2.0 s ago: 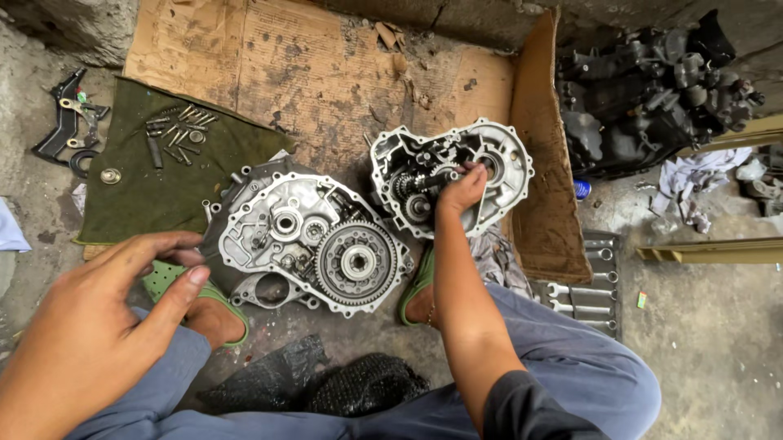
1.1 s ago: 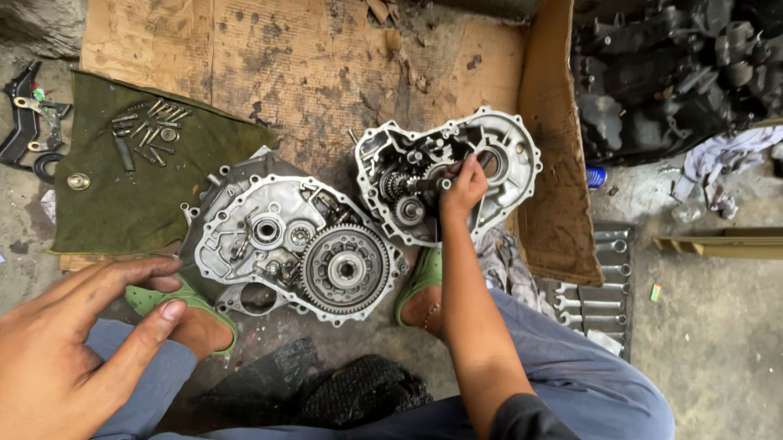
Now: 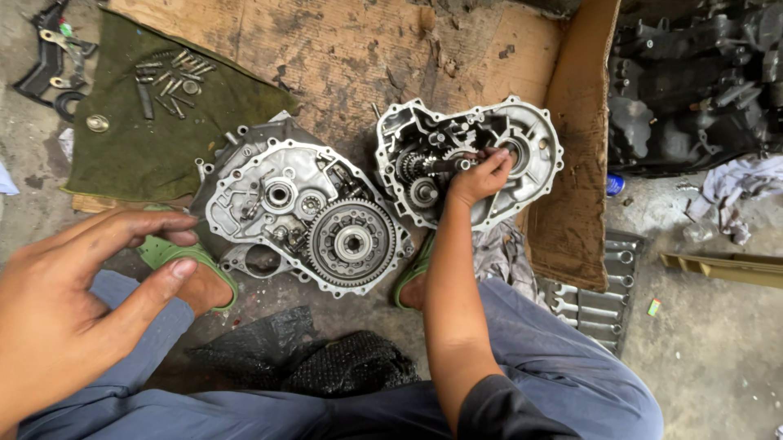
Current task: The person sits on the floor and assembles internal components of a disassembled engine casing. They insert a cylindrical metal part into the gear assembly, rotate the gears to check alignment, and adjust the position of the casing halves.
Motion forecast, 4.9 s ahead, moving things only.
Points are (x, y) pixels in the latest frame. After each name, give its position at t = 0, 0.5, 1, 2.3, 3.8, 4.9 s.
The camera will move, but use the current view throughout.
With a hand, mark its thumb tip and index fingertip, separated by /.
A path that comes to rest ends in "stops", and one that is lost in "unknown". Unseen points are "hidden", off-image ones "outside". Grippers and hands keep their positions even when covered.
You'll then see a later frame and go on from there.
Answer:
steel shaft with stacked gears: (462, 163) (462, 166) (462, 162) (481, 178) stops
left hand: (182, 267)/(179, 219) (201, 253)/(202, 207) (210, 252)/(209, 206) (472, 187)/(438, 189) (465, 170)/(459, 186) (477, 162)/(445, 184)
right hand: (512, 146)/(489, 148) (504, 143)/(481, 151) (518, 143)/(496, 141) (535, 189)/(514, 182) (520, 159)/(496, 160) (477, 145)/(478, 135)

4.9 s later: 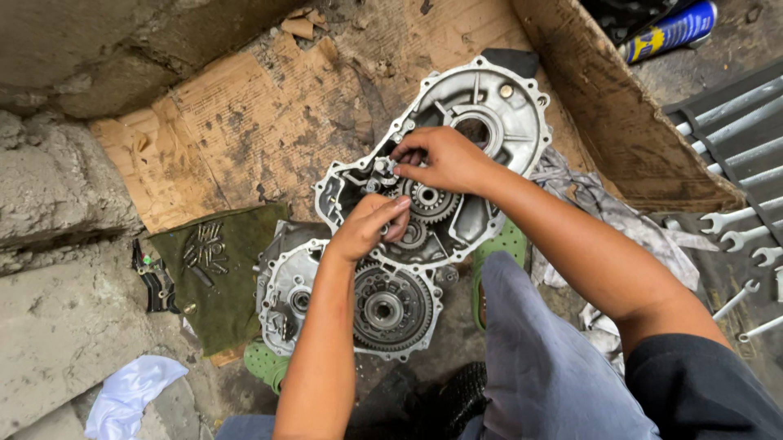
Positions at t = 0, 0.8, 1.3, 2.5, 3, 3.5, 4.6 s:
left hand: (400, 197)/(388, 235) (390, 207)/(395, 220) (408, 209)/(389, 241) (373, 200)/(383, 201) (340, 188)/(377, 187) (340, 187)/(375, 190) (295, 199)/(348, 194)
right hand: (396, 174)/(396, 159) (397, 172)/(394, 159) (399, 170)/(396, 155) (467, 155)/(437, 167) (374, 241)/(402, 231) (384, 234)/(391, 227) (396, 173)/(403, 163)

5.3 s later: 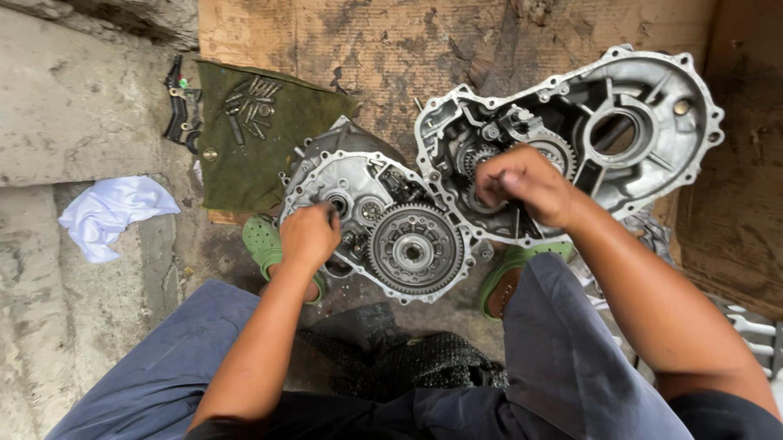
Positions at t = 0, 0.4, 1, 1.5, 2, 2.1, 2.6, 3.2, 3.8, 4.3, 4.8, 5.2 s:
short cylindrical metal shaft: hidden hidden (335, 208) (338, 205) (363, 207) (370, 204) (476, 172) (500, 174) (532, 179) (510, 179) (507, 180) (503, 177)
left hand: (335, 214)/(330, 210) (337, 220)/(335, 221) (345, 215)/(339, 217) (347, 214)/(340, 215) (378, 204)/(372, 203) (388, 200)/(383, 199) (465, 169)/(469, 164) (486, 169)/(494, 162) (507, 193)/(533, 175) (495, 197)/(507, 182) (498, 196)/(497, 182) (493, 191)/(487, 172)
right hand: (502, 179)/(495, 199) (507, 183)/(492, 190) (496, 182)/(493, 189) (499, 172)/(486, 182) (504, 167)/(478, 174) (514, 178)/(490, 166) (579, 138)/(570, 135) (524, 180)/(528, 166) (545, 185)/(557, 176) (519, 188)/(531, 185) (514, 188)/(526, 186) (512, 186)/(522, 182)

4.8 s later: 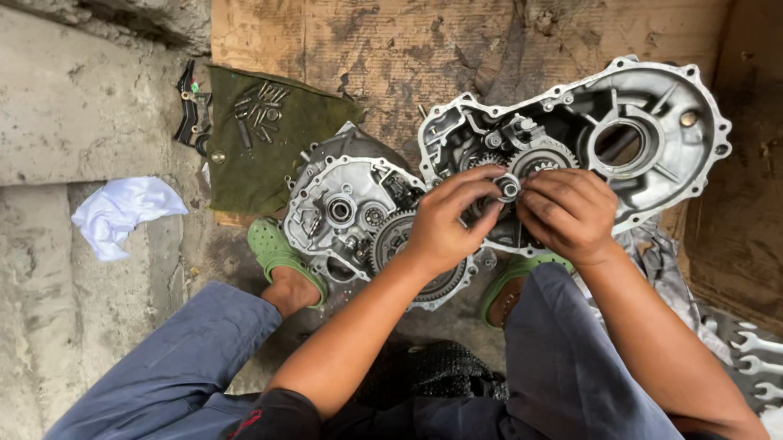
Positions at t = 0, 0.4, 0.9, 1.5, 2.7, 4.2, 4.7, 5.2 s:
short cylindrical metal shaft: (508, 188) (504, 186) (518, 197) (502, 188) (492, 180) (498, 176) (497, 185) hidden
left hand: (499, 205)/(497, 190) (494, 199)/(488, 181) (508, 208)/(503, 199) (487, 180)/(491, 177) (505, 187)/(501, 161) (526, 177)/(514, 187) (491, 160)/(499, 192) (547, 162)/(522, 189)
right hand: (514, 197)/(526, 195) (513, 195)/(523, 191) (526, 206)/(536, 204) (520, 183)/(522, 175) (558, 182)/(568, 169) (665, 135)/(725, 104) (661, 132)/(716, 107) (665, 131)/(715, 105)

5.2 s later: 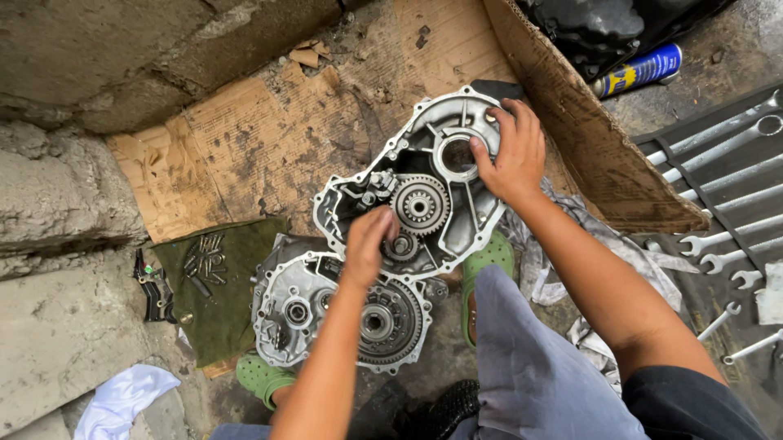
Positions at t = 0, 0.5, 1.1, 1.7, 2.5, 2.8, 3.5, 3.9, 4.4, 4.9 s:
left hand: (391, 208)/(393, 233) (361, 217)/(383, 239) (348, 202)/(362, 201) (340, 182)/(359, 182) (346, 193)/(373, 196) (349, 200)/(365, 192) (358, 219)/(361, 207) (351, 199)/(304, 198) (358, 202)/(300, 208) (355, 204)/(292, 200)
right hand: (475, 142)/(491, 112) (470, 141)/(487, 111) (474, 141)/(486, 114) (475, 144)/(487, 115) (417, 173)/(416, 168) (405, 167)/(409, 178) (393, 187)/(403, 186) (390, 186)/(400, 183) (394, 180)/(396, 174) (391, 182)/(390, 173)

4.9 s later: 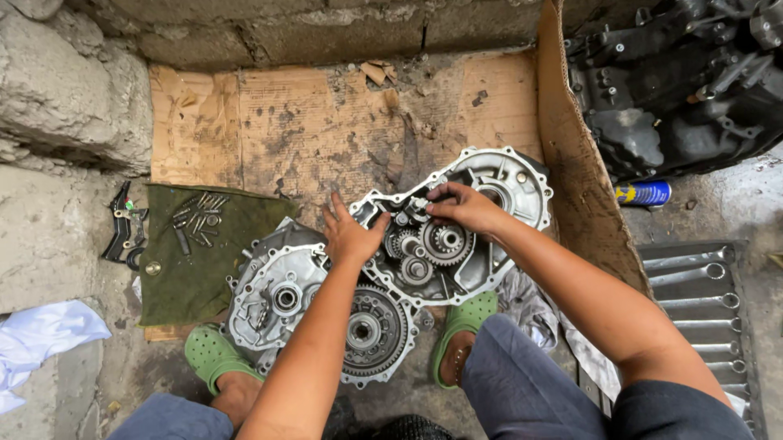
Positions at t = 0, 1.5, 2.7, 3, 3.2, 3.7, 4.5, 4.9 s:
left hand: (389, 215)/(330, 190) (395, 260)/(394, 252) (395, 261)/(395, 250) (397, 260)/(396, 249) stops
right hand: (430, 208)/(428, 200) (434, 213)/(429, 205) (426, 218)/(433, 217) (424, 216)/(432, 213) (425, 215)/(430, 211) (424, 215)/(428, 214) (422, 215)/(428, 213) (457, 184)/(460, 181)

